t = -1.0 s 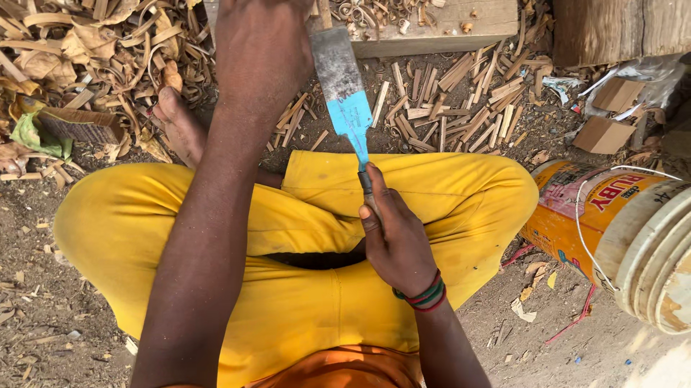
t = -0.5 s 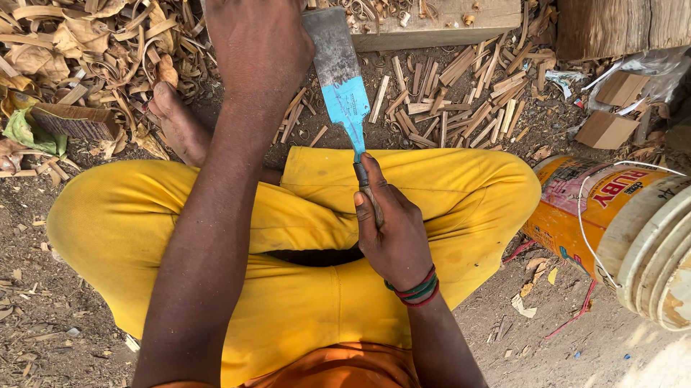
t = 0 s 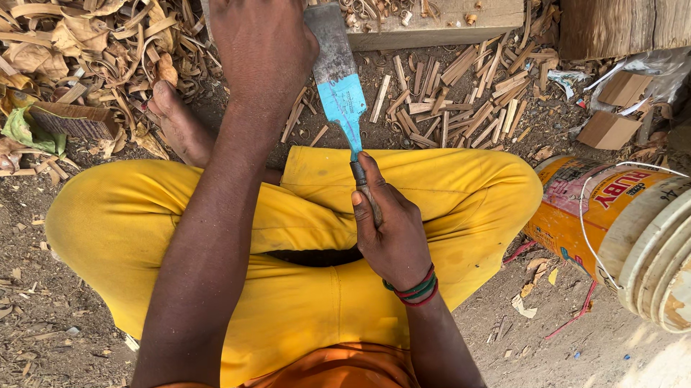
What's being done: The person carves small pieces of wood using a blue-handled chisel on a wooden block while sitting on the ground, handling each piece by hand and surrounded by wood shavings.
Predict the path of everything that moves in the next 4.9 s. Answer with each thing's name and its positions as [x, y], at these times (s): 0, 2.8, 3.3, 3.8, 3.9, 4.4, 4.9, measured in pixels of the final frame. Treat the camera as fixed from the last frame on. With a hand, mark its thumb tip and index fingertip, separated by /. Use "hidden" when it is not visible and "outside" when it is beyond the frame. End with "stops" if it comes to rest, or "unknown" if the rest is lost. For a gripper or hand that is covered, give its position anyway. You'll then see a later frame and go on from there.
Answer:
wide chisel with blue-painted blade: [347, 108] [337, 80] [331, 94] [377, 98] [375, 106] [348, 103] [338, 57]
left hand: [284, 18]/[290, 3] [384, 34]/[399, 45] [380, 45]/[397, 55] [259, 15]/[264, 12] [249, 6]/[245, 10] [313, 69]/[319, 52] [312, 39]/[312, 24]
right hand: [356, 195]/[363, 155] [341, 138]/[345, 102] [325, 155]/[334, 111] [371, 176]/[384, 139] [374, 186]/[386, 149] [348, 186]/[354, 146] [324, 142]/[327, 98]

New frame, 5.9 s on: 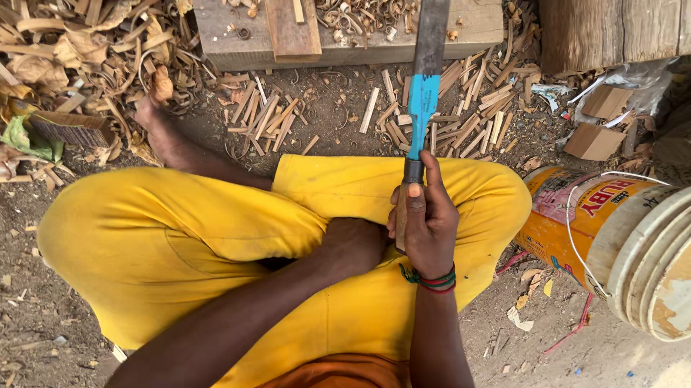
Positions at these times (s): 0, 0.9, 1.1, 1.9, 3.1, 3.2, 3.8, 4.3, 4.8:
wide chisel with blue-painted blade: [422, 108] [388, 109] [374, 115] [369, 117] [373, 104] [362, 105] [339, 105] stops
small thin wooden strip: [298, 11] [298, 11] [298, 11] [298, 11] [298, 11] [298, 11] outside stops
left hand: [386, 244]/[376, 244] [396, 239]/[386, 239] [396, 235]/[385, 237] [397, 237]/[389, 237] [293, 25]/outside [287, 19]/outside [280, 25]/outside stops
right hand: [414, 187]/[423, 154] [388, 192]/[395, 157] [381, 195]/[388, 162] [376, 194]/[385, 162] [370, 188]/[384, 150] [362, 189]/[374, 153] [347, 188]/[355, 151] stops

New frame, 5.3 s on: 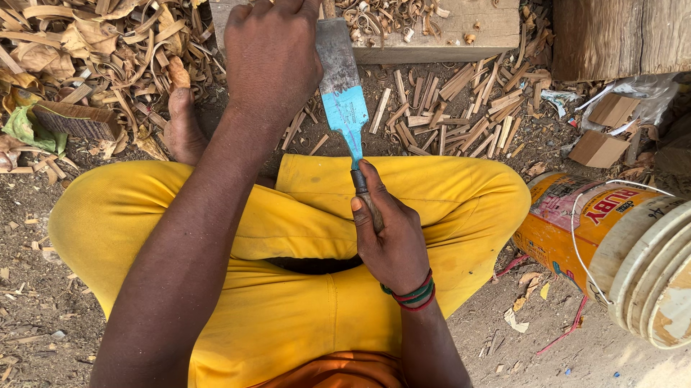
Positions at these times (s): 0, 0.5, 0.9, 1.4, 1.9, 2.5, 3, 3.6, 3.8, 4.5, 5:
wide chisel with blue-painted blade: [348, 117] [345, 119] [346, 118] [342, 112] [329, 101] [387, 91] [353, 120] [344, 118] [343, 116] [338, 111] [333, 107]
left hand: [293, 37]/outside [295, 39]/outside [295, 39]/outside [300, 35]/outside [333, 74]/[330, 32] [271, 13]/[277, 1] [296, 37]/outside [288, 38]/outside [284, 35]/[306, 2] [291, 41]/outside [334, 86]/[336, 57]
right hand: [355, 200]/[364, 161] [355, 204]/[361, 166] [355, 202]/[364, 165] [349, 198]/[358, 153] [329, 175]/[338, 134] [355, 184]/[383, 135] [359, 203]/[367, 164] [351, 201]/[359, 158] [352, 203]/[359, 162] [347, 197]/[355, 152] [338, 190]/[348, 142]

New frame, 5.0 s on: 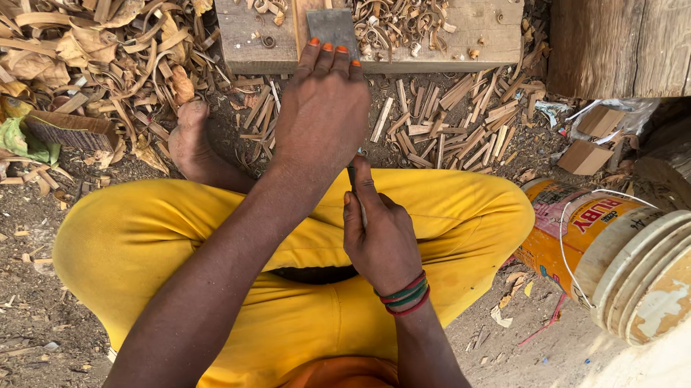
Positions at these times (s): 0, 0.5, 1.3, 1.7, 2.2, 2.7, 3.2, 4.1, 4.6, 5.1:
wide chisel with blue-painted blade: [345, 113] [352, 77] [364, 126] [360, 108] [357, 83] [368, 131] [364, 122] [325, 53] [408, 137] [386, 135]
small thin wooden strip: hidden hidden [335, 13] [339, 16] [344, 20] [348, 24] hidden hidden hidden [334, 6]
left hand: [345, 92]/[348, 63] [319, 50]/[339, 25] [325, 63]/[340, 48] [338, 56]/[342, 36] [307, 23]/[309, 18] [317, 38]/[324, 21] [308, 38]/[321, 18] [302, 48]/[307, 23] [331, 49]/[347, 25] [327, 44]/[334, 26]
right hand: [350, 196]/[361, 149] [342, 162]/[358, 119] [366, 208]/[375, 166] [349, 187]/[361, 141] [353, 167]/[371, 123] [369, 209]/[380, 170] [366, 204]/[376, 160] [311, 131]/[317, 84] [394, 209]/[410, 170] [379, 211]/[395, 174]

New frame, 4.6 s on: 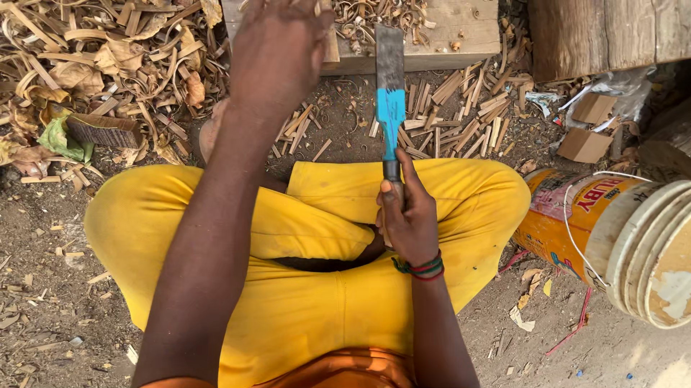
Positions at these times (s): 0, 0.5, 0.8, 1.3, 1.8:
wide chisel with blue-painted blade: [391, 114] [371, 116] [363, 118] [362, 117] [356, 110]
small thin wooden strip: hidden [316, 4] [331, 14] [332, 20] [331, 25]
left hand: [313, 38]/[325, 16] [313, 40]/[318, 23] [315, 37]/[321, 18] [307, 32]/[318, 12] [298, 35]/[302, 22]
right hand: [382, 183]/[397, 148] [370, 188]/[383, 153] [363, 193]/[376, 154] [365, 189]/[375, 152] [360, 186]/[369, 146]

